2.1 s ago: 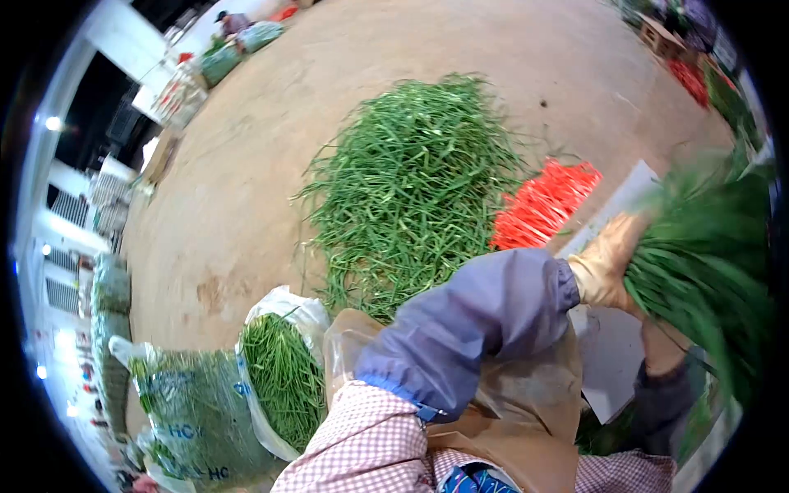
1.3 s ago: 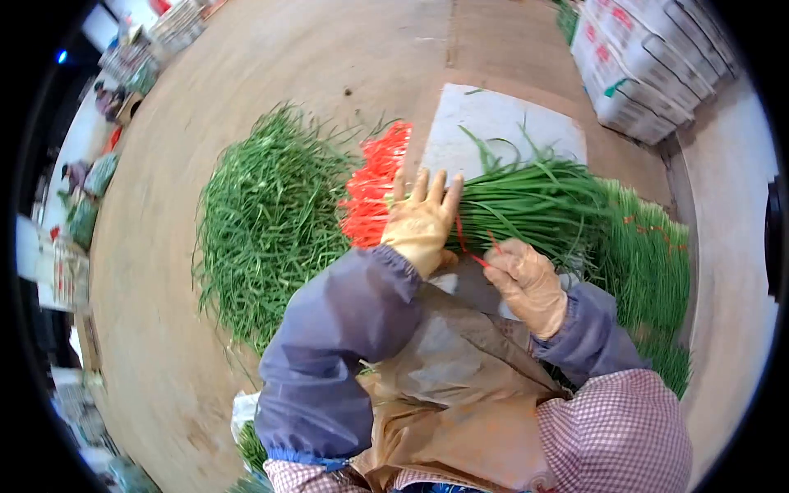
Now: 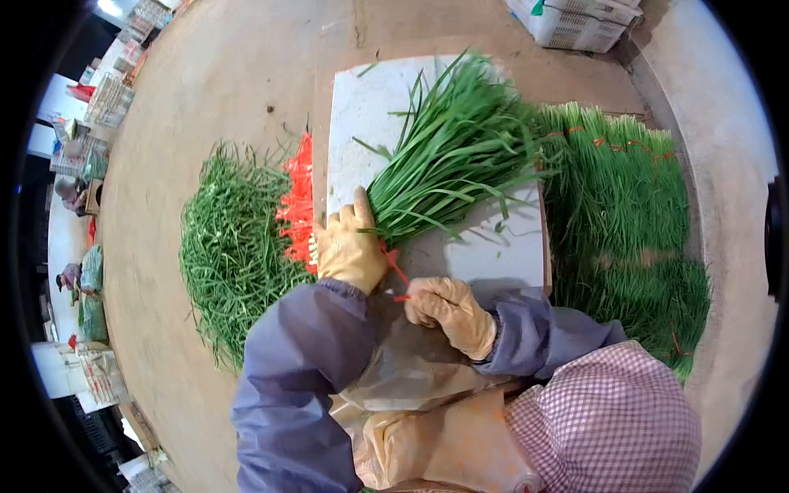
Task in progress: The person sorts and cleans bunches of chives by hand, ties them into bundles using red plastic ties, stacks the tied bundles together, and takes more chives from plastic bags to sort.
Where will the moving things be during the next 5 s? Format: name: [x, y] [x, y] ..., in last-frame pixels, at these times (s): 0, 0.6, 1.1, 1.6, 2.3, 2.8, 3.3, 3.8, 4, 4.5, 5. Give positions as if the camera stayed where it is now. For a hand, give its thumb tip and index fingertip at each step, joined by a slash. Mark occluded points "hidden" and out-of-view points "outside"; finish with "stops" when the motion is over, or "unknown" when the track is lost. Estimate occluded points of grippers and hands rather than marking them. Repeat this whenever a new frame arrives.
red plastic tie: [392, 261] [426, 252] [415, 274] stops
left hand: [390, 252]/[352, 188] [396, 252]/[355, 197] [394, 256]/[353, 195] [375, 244]/[357, 191] [385, 248]/[356, 188] stops
right hand: [411, 300]/[416, 320] [491, 213]/[497, 199] [622, 213]/[595, 232] [448, 144]/[455, 128] [501, 186]/[496, 182] [484, 254]/[484, 254] [483, 210]/[494, 220] [530, 181]/[521, 202] [468, 214]/[477, 225] [540, 171]/[538, 199] [550, 165]/[539, 195]

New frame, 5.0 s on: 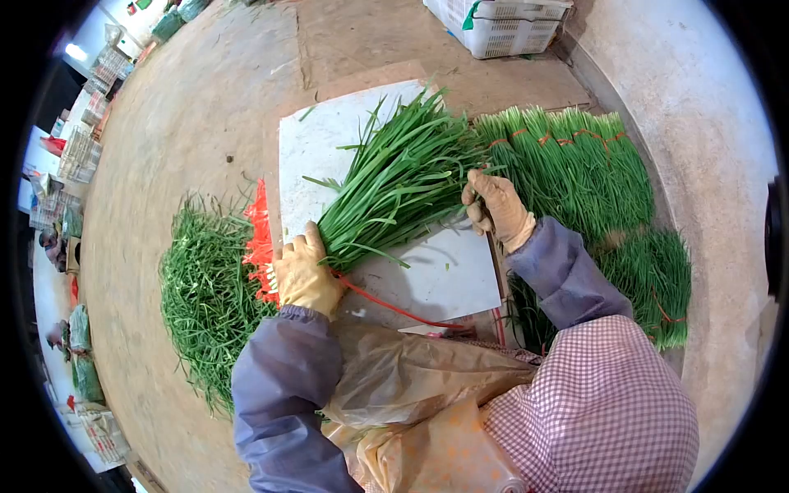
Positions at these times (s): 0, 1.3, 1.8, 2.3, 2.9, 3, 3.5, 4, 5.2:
bunch of green chives: [388, 185] [190, 434] outside outside outside outside outside outside outside
red plastic tie: [367, 293] [212, 472] outside outside outside outside outside outside outside
left hand: [342, 279]/[307, 226] [166, 451]/[148, 426] unknown
right hand: [474, 172]/[471, 202] outside outside/[214, 477] outside outside outside outside outside outside

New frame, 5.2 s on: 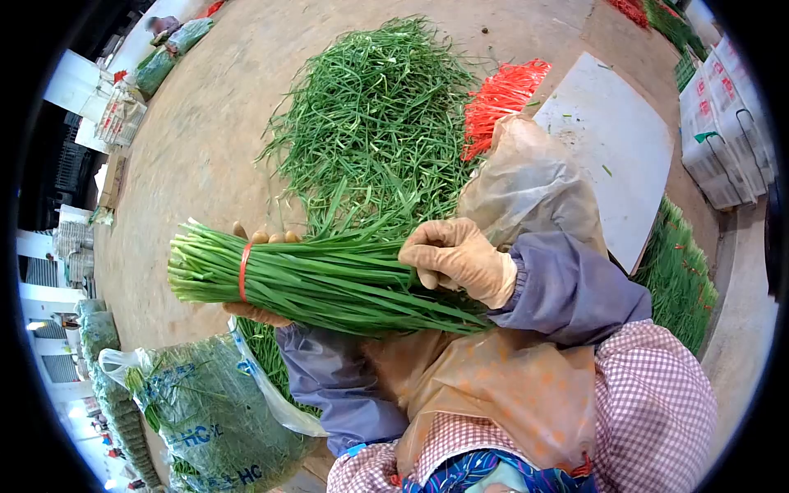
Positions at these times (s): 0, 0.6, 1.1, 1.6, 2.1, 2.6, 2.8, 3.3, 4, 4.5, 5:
bunch of green chives: [333, 281] [318, 300] [310, 309] [297, 312] [294, 304] [242, 287] [170, 287] [270, 299] [267, 307] [308, 254] [603, 176]
red plastic tie: [244, 271] [223, 294] [227, 310] [229, 308] [235, 297] [275, 235] [282, 216] [253, 232] [268, 239] [274, 222] [499, 188]
left hand: [224, 312]/[235, 230] [224, 332]/[231, 236] [226, 288]/[222, 246] [231, 284]/[225, 242] [222, 316]/[226, 234] [252, 262]/[294, 217] [251, 292]/[285, 198] [244, 246]/[272, 217] [258, 244]/[285, 224] [263, 236]/[287, 213] [409, 195]/[383, 153]
right hand: [407, 252]/[407, 261] [488, 182]/[479, 196] [386, 252]/[370, 232] [386, 182]/[376, 182] [408, 158]/[404, 154] [347, 273]/[332, 236] [377, 228]/[353, 227] [426, 256]/[416, 257] [378, 311]/[371, 296] [463, 240]/[462, 245] [494, 285]/[509, 98]

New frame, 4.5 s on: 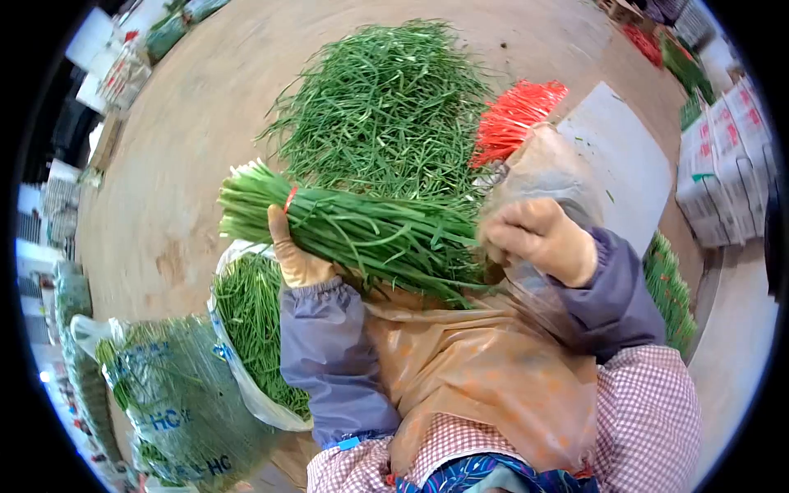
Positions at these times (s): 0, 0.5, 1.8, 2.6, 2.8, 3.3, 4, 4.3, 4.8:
bunch of green chives: [357, 232] [647, 195] [606, 373] [646, 362] [646, 362] [646, 362] [646, 362] [646, 362] hidden
red plastic tie: [290, 198] [549, 193] [579, 377] [585, 371] [587, 370] [587, 370] [587, 370] [587, 370] hidden
left hand: [271, 213]/[300, 192] [464, 186]/[428, 142] [482, 158]/[466, 147] [428, 171]/[435, 177] [427, 175]/[430, 178] [411, 183]/[422, 186] [426, 193]/[430, 194] [453, 188]/[454, 191] [437, 207]/[431, 203]
right hand: [489, 242]/[485, 246] [550, 281]/[567, 113] [566, 388]/[571, 359] [585, 332]/[584, 328] [635, 328]/[632, 326] [635, 321]/[632, 321] [621, 334]/[618, 336] [646, 327]/[642, 326] [683, 130]/[671, 109]

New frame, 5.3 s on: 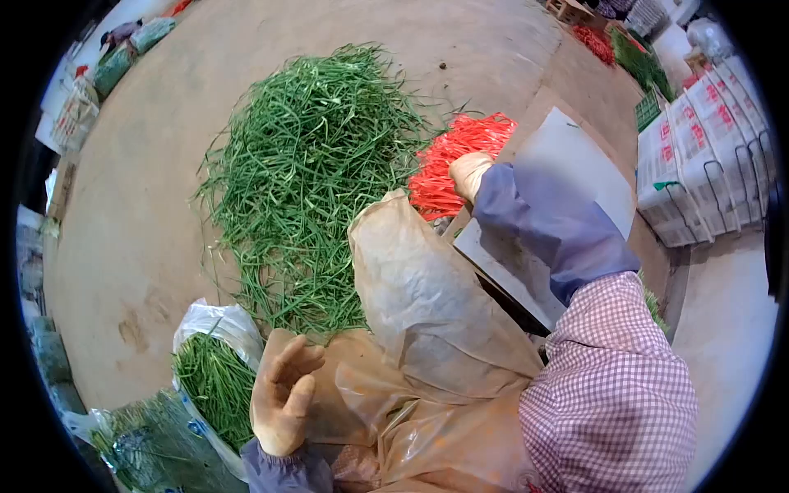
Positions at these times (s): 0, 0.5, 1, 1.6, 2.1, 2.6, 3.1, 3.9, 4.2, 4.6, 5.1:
red plastic tie: hidden hidden hidden [512, 123] [546, 182] hidden hidden hidden hidden hidden hidden
white plastic bag of chives: [216, 380] [216, 380] [216, 380] [216, 380] [216, 380] [216, 380] [191, 395] [201, 389] [203, 388] [184, 390] [185, 387]
left hand: [315, 381]/[300, 342] [335, 416]/[312, 369] [344, 425]/[319, 380] [352, 417]/[329, 371] [220, 443]/[207, 422] [211, 398]/[202, 395] [185, 381]/[178, 389] [190, 374]/[188, 372] [199, 376]/[185, 367] [189, 375]/[177, 364] [189, 370]/[176, 361]
right hand: [460, 188]/[464, 180] [453, 167]/[454, 167] [448, 185]/[457, 180] [503, 151]/[495, 147] [543, 176]/[546, 159] [225, 369]/[221, 361] [209, 362]/[209, 361] [182, 337]/[179, 329] [176, 336]/[177, 334] [162, 343]/[162, 339] [161, 341]/[162, 339]

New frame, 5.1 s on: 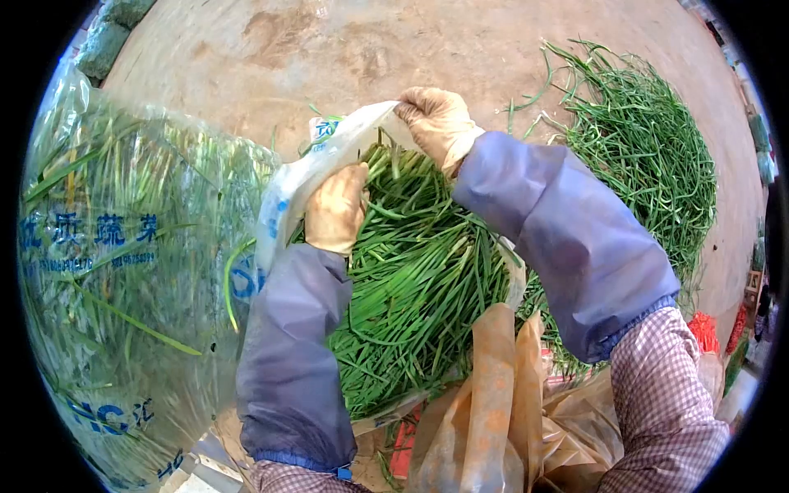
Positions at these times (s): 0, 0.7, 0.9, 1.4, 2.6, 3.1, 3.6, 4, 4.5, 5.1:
white plastic bag of chives: [397, 265] [398, 275] [403, 280] [419, 299] [432, 338] [432, 338] [438, 335] [455, 343] stops
bunch of green chives: hidden [389, 202] [403, 220] [443, 258] [463, 322] [437, 313] [357, 334] [378, 341] [341, 410] [337, 353]
left hand: [361, 192]/[366, 159] [370, 209]/[364, 180] [387, 238]/[382, 211] [438, 294]/[425, 227] [461, 346]/[440, 261] [413, 346]/[386, 243] [350, 369]/[304, 251] [384, 377]/[307, 259] [313, 411]/[319, 357] [469, 369]/[457, 341]
right hand: [392, 107]/[393, 105] [404, 127]/[406, 126] [423, 144]/[426, 141] [450, 173]/[448, 172] [459, 287]/[469, 278] [487, 236]/[471, 234] [496, 244]/[486, 229] [393, 362]/[389, 261] [323, 432]/[278, 372] [300, 350]/[280, 287]

